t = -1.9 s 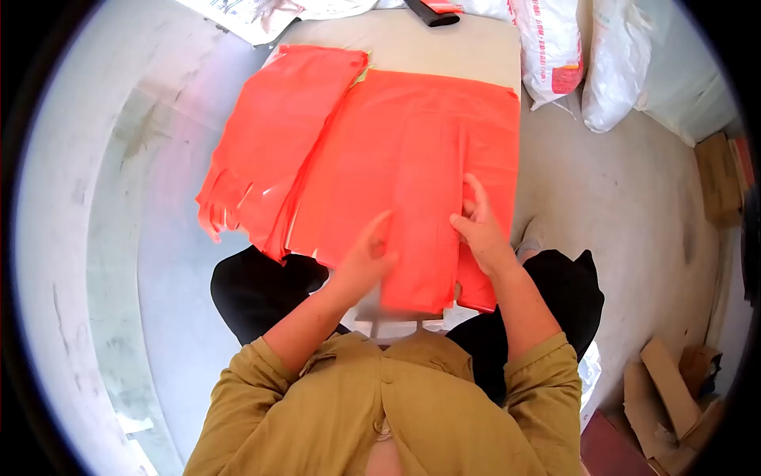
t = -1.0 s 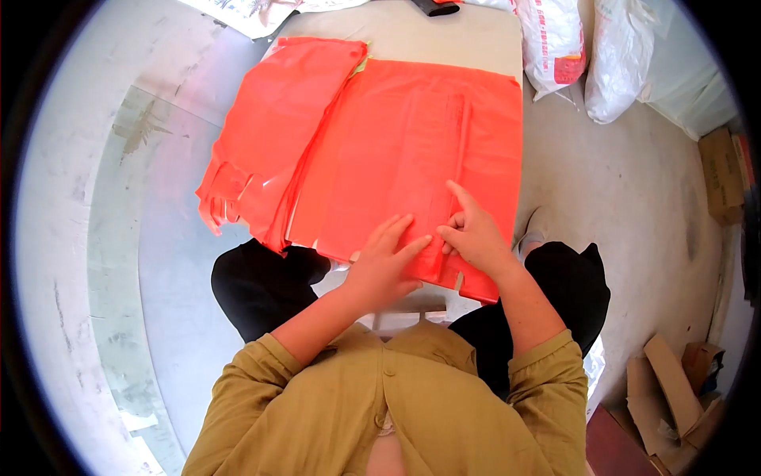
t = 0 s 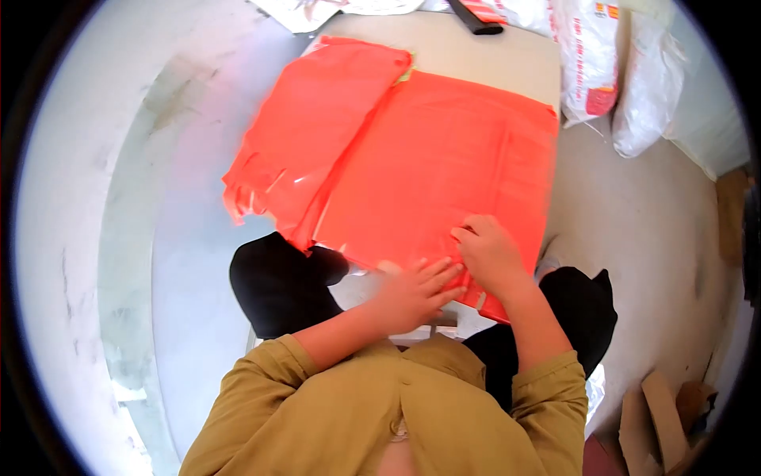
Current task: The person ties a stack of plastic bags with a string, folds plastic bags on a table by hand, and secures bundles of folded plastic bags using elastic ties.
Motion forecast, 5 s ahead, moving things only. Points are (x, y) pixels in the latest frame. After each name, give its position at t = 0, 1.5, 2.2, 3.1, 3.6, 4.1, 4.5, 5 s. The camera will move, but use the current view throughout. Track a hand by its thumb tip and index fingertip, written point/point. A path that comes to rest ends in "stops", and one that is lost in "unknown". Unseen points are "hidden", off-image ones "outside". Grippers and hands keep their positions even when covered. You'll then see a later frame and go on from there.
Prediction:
folded bundle of red plastic bags: (467, 208) (449, 204) (451, 205) (457, 207) (462, 214) (456, 215) (446, 236) (446, 236)
white plastic string: hidden (270, 217) (251, 227) (494, 227) (478, 260) (468, 267) (457, 323) (492, 314)
left hand: (437, 313)/(460, 288) (276, 222)/(280, 213) (239, 234)/(238, 238) (415, 310)/(420, 300) (413, 273)/(405, 245) (409, 275)/(399, 257) (383, 313)/(386, 303) (397, 293)/(399, 289)
right hand: (461, 242)/(457, 231) (460, 246)/(459, 235) (463, 247)/(461, 236) (433, 306)/(425, 277) (482, 266)/(488, 254) (466, 273)/(474, 268) (446, 347)/(449, 342) (467, 330)/(475, 332)

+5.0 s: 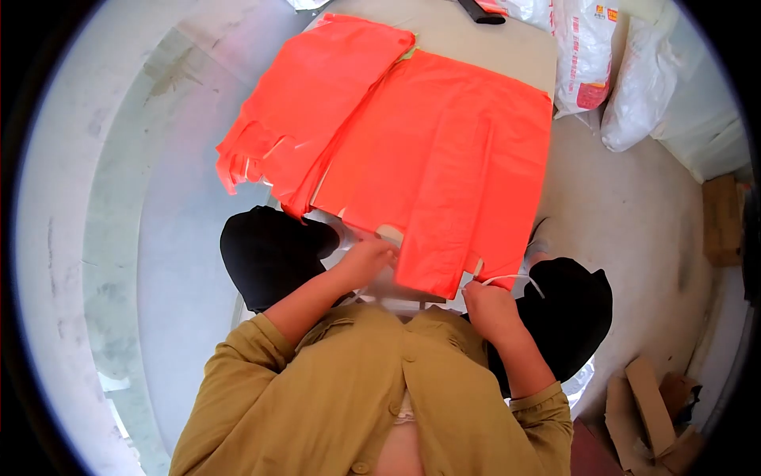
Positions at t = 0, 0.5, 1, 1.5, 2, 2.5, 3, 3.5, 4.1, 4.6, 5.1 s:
folded bundle of red plastic bags: (446, 205) (450, 201) (476, 198) (493, 191) (507, 160) (512, 148) (529, 152) stops
white plastic string: (490, 281) (482, 261) (513, 213) (518, 201) (524, 165) (505, 158) (526, 174) (530, 165) (518, 169) (470, 148) (470, 172)
left hand: (396, 259)/(397, 256) (420, 262)/(426, 258) (441, 271)/(440, 266) (430, 204)/(425, 202) (425, 171)/(421, 167) (455, 174)/(438, 143) (429, 177)/(429, 169) (432, 159)/(440, 159) (470, 165)/(476, 139) (462, 157)/(461, 167) (461, 163)/(458, 168)
right hand: (466, 296)/(473, 299) (493, 256)/(496, 266) (518, 210)/(515, 220) (533, 194)/(532, 199) (551, 166)/(548, 175) (511, 159)/(511, 175) (548, 165)/(541, 166) (548, 141)/(548, 126) (467, 172)/(465, 173) (489, 157)/(483, 155) (477, 172)/(477, 170)

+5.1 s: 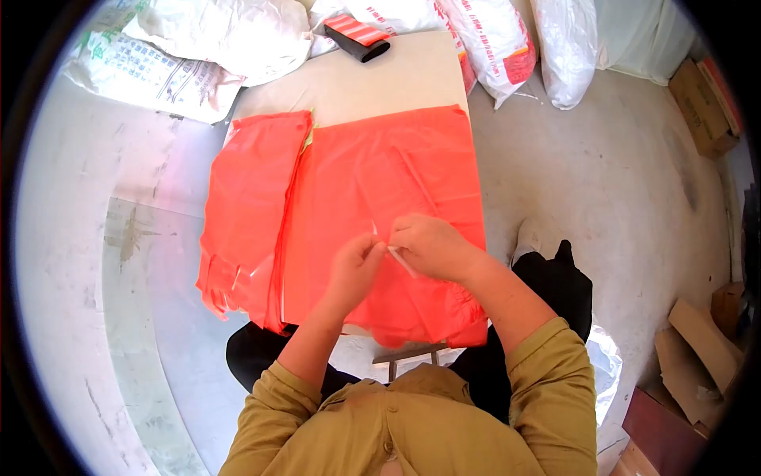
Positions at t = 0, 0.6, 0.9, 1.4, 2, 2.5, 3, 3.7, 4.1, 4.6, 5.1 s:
white plastic string: (394, 252) (390, 245) (389, 250) (378, 240) (382, 248) (376, 229) (380, 229) (387, 227) (393, 242) (391, 233) (402, 251)
left hand: (382, 246)/(384, 250) (378, 255)/(374, 260) (382, 255)/(372, 261) (383, 257)/(375, 262) (378, 255)/(386, 251) (387, 252)/(388, 252) (388, 247)/(391, 254) (389, 256)/(391, 255) (388, 253)/(390, 252) (384, 253)/(383, 252) (370, 250)/(362, 237)
right hand: (398, 252)/(399, 249) (413, 232)/(419, 234) (405, 237)/(415, 241) (391, 246)/(404, 253) (388, 252)/(398, 256) (392, 250)/(396, 249) (396, 247)/(388, 244) (399, 251)/(399, 251) (400, 254)/(389, 250) (396, 259)/(396, 258) (433, 226)/(430, 215)

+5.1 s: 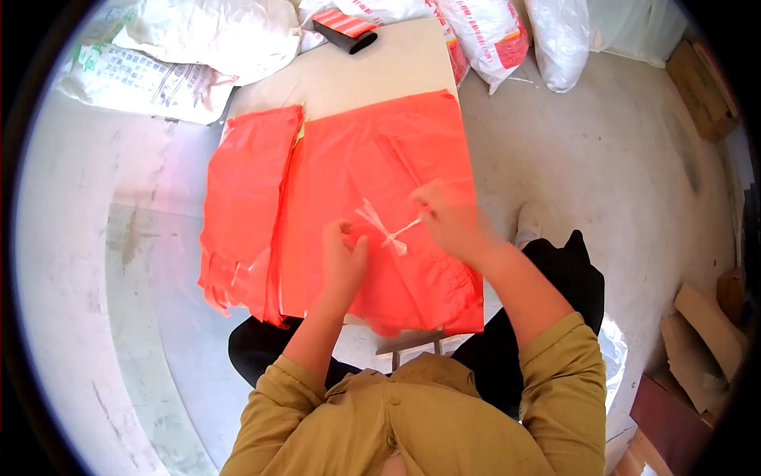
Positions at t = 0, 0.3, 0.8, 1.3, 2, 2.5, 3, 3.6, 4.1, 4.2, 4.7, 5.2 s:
left hand: (363, 239)/(355, 226) (412, 274)/(417, 253) (443, 288)/(464, 256) (442, 293)/(463, 263) (439, 300)/(450, 273) (430, 307)/(444, 278) (435, 303)/(443, 281) (436, 293)/(450, 276) stops
right hand: (423, 211)/(420, 200) (449, 229)/(449, 217) (458, 233)/(451, 225) (449, 236)/(448, 220) (443, 235)/(437, 209) (443, 233)/(439, 215) (445, 237)/(443, 226) (449, 233)/(451, 231) (401, 237)/(396, 203) (397, 232)/(392, 197) (376, 195)/(379, 162) (371, 217)/(369, 180)

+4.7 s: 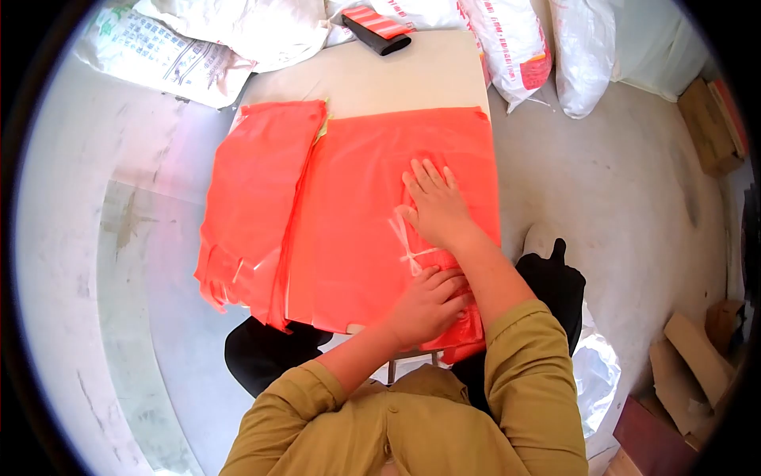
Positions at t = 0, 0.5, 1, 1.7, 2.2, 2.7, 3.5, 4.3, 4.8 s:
folded bundle of red plastic bags: (436, 253) (435, 251) (431, 250) (443, 249) (436, 249) (397, 271) (399, 270) (228, 254) (225, 255)
left hand: (457, 311)/(467, 297) (459, 310)/(468, 297) (458, 308)/(468, 295) (437, 300)/(442, 270) (415, 286)/(414, 249) (374, 267)/(402, 265) (394, 289)/(391, 267) (226, 270)/(214, 260) (262, 262)/(237, 245)
right hand: (403, 207)/(408, 173) (397, 229)/(399, 191) (408, 258)/(398, 208) (460, 225)/(463, 188) (456, 253)/(463, 204) (408, 250)/(399, 231) (416, 245)/(415, 218) (406, 245)/(401, 231) (411, 263)/(404, 244)

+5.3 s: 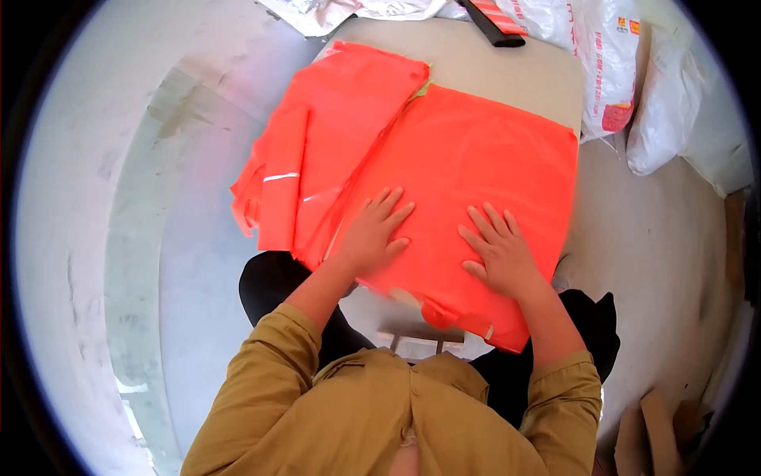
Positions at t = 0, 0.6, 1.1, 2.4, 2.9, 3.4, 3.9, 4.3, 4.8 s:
left hand: (405, 241)/(411, 204) (404, 226)/(407, 193) (402, 216)/(404, 185) (402, 215)/(402, 187) (399, 212)/(398, 186) stops
right hand: (468, 264)/(465, 227) (478, 245)/(482, 209) unknown

